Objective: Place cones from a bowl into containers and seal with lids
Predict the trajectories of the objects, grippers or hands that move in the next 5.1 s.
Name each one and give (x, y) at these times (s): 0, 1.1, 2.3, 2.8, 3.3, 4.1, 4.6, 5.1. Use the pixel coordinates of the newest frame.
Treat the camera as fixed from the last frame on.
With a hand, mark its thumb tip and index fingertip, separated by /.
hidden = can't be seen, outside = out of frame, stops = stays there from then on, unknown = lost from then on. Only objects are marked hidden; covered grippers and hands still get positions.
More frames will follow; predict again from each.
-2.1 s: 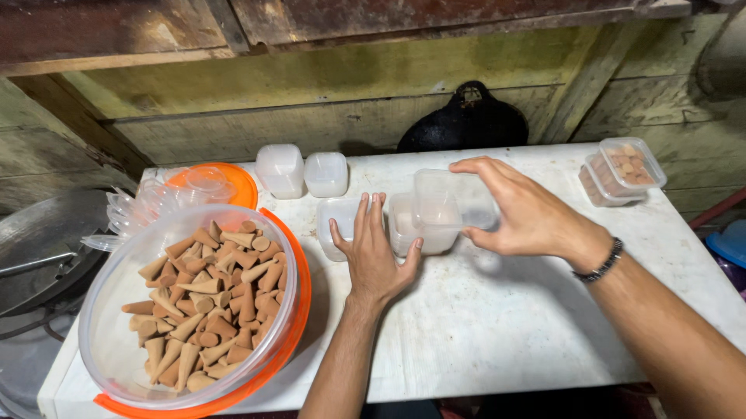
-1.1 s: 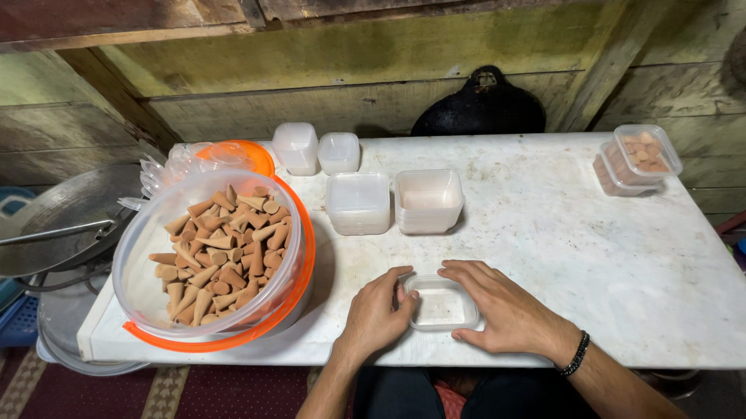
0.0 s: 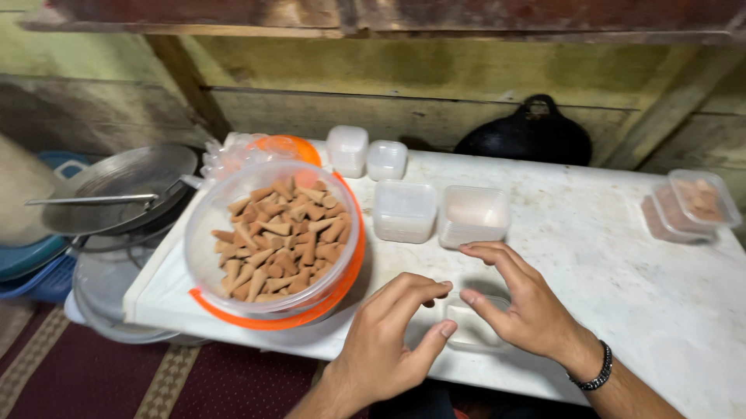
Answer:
brown incense cone: hidden hidden (270, 213) (436, 290) (485, 307) hidden hidden hidden
left hand: (452, 322)/(449, 288) (284, 213)/(287, 205) (304, 211)/(302, 204) (435, 295)/(438, 288) (471, 337)/(465, 283) (449, 344)/(444, 278) (449, 344)/(444, 276) (453, 348)/(444, 271)
right hand: (465, 294)/(463, 251) (336, 184)/(300, 156) (345, 175)/(325, 149) (464, 297)/(457, 266) (485, 316)/(475, 302) (459, 313)/(463, 313) stops

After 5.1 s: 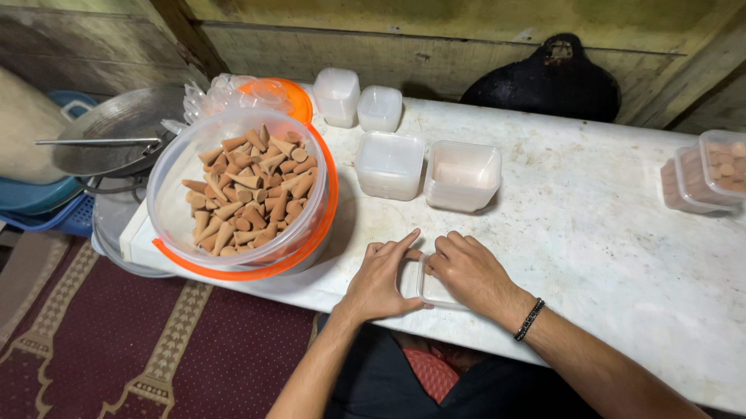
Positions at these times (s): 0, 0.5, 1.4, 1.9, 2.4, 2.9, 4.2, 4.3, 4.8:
left hand: (421, 305)/(419, 230) (421, 304)/(417, 230) (428, 299)/(418, 231) (434, 309)/(418, 233) (356, 295)/(356, 254) (202, 159)/(205, 145) (232, 180)/(235, 167) (232, 180)/(235, 167) (226, 184)/(216, 162)
right hand: (435, 268)/(436, 266) (432, 271)/(437, 269) (429, 264)/(433, 267) (433, 271)/(432, 268) (415, 229)/(409, 222) (262, 150)/(237, 146) (229, 166)/(210, 162) (229, 165)/(211, 164) (239, 166)/(234, 160)

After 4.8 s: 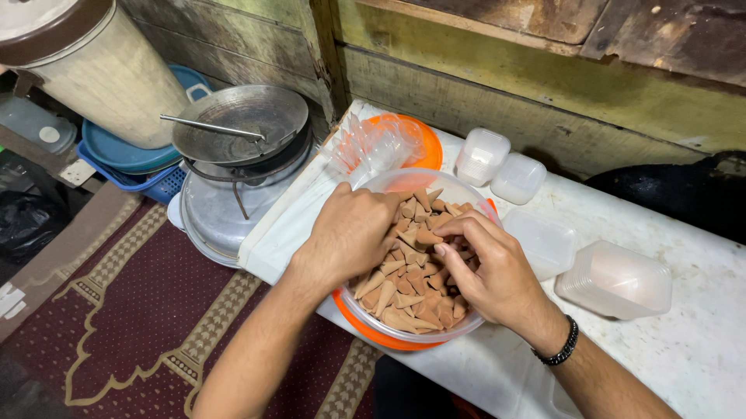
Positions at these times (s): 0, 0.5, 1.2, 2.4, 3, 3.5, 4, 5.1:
brown incense cone: (429, 236) (429, 237) (430, 236) (613, 401) (569, 376) (571, 376) hidden (573, 374)
brown incense cone: hidden hidden hidden (615, 365) (569, 356) (567, 359) (602, 380) (599, 384)
left hand: (391, 241)/(389, 218) (389, 235)/(394, 223) (381, 233)/(387, 233) (579, 361)/(587, 342) (549, 358)/(543, 328) (545, 359)/(538, 327) (567, 373)/(560, 334) outside/(575, 342)
right hand: (441, 244)/(436, 236) (442, 244)/(437, 236) (442, 246)/(439, 238) (622, 407)/(625, 399) (579, 385)/(576, 380) (580, 385)/(576, 380) (610, 392)/(605, 381) (597, 390)/(598, 388)

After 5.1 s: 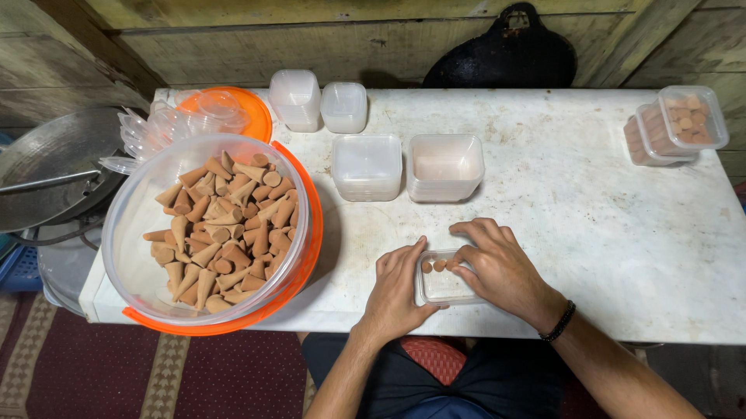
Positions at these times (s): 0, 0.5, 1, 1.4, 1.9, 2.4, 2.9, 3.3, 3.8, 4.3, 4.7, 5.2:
left hand: (445, 306)/(424, 239) (445, 305)/(424, 238) (447, 307)/(426, 239) (447, 305)/(426, 239) (448, 307)/(428, 240) (439, 319)/(412, 244) (235, 274)/(226, 236) (191, 206)/(189, 200) (204, 200)/(200, 195) (189, 213)/(185, 208) (198, 217)/(200, 213) (230, 260)/(239, 248)
right hand: (459, 270)/(461, 267) (457, 270)/(460, 267) (463, 272)/(462, 263) (461, 270)/(460, 264) (462, 272)/(462, 263) (436, 259)/(439, 254) (254, 184)/(242, 187) (233, 181)/(198, 181) (237, 186)/(203, 186) (217, 204)/(202, 187) (207, 218)/(193, 209) (218, 197)/(209, 186)

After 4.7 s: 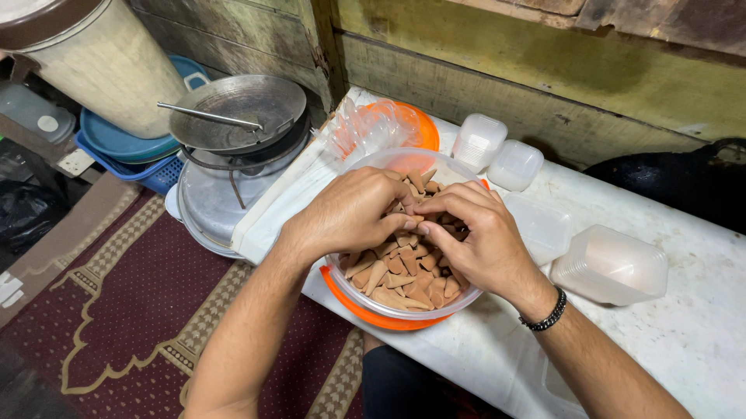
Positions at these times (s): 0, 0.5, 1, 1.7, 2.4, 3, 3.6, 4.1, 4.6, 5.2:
clear plastic container: (574, 381) (574, 381) (574, 381) (574, 381) (574, 381) (574, 381) (574, 381) (574, 381) (569, 375) (560, 372)
brown incense cone: (413, 211) (419, 204) (424, 202) (627, 319) (594, 375) (591, 373) (591, 373) hidden hidden hidden
brown incense cone: hidden hidden hidden (610, 379) (584, 352) (584, 353) (585, 354) (595, 366) (575, 374) (553, 359)
left hand: (409, 220)/(407, 216) (408, 266)/(424, 260) (392, 258)/(411, 252) (597, 376)/(621, 374) (579, 357)/(592, 350) (579, 358)/(595, 352) (581, 360)/(596, 352) (591, 372)/(605, 336) outside/(585, 331) (559, 412)/(567, 325)
right hand: (419, 224)/(412, 212) (433, 211)/(432, 199) (436, 207)/(436, 197) (640, 332)/(647, 324) (606, 386)/(603, 383) (598, 381)/(595, 378) (599, 386)/(598, 376) (609, 381)/(604, 370) (586, 385)/(581, 381) (547, 375)/(550, 365)

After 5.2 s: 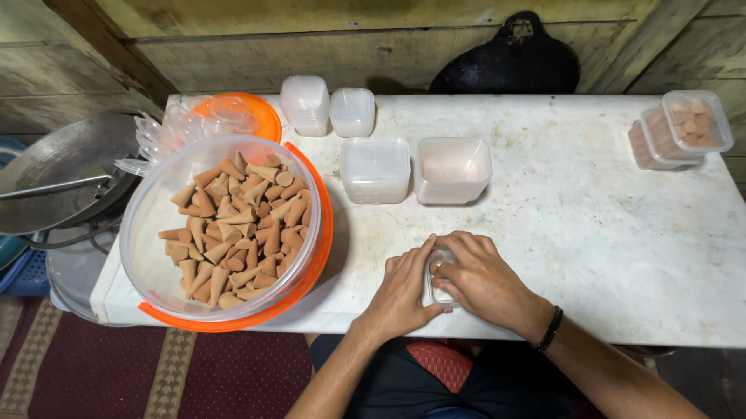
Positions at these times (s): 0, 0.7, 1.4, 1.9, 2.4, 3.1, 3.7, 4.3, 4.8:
left hand: (454, 313)/(432, 237) (454, 309)/(430, 235) (452, 312)/(431, 236) (385, 303)/(394, 269) (145, 243)/(159, 212) (175, 224)/(177, 211) (164, 216)/(159, 195) (161, 211)/(158, 186) (183, 214)/(193, 205)
right hand: (436, 287)/(437, 277) (436, 286)/(437, 281) (435, 288)/(439, 285) (402, 238)/(394, 233) (240, 208)/(222, 194) (235, 208)/(212, 190) (237, 211)/(215, 190) (238, 197)/(215, 183) (241, 200)/(218, 188)

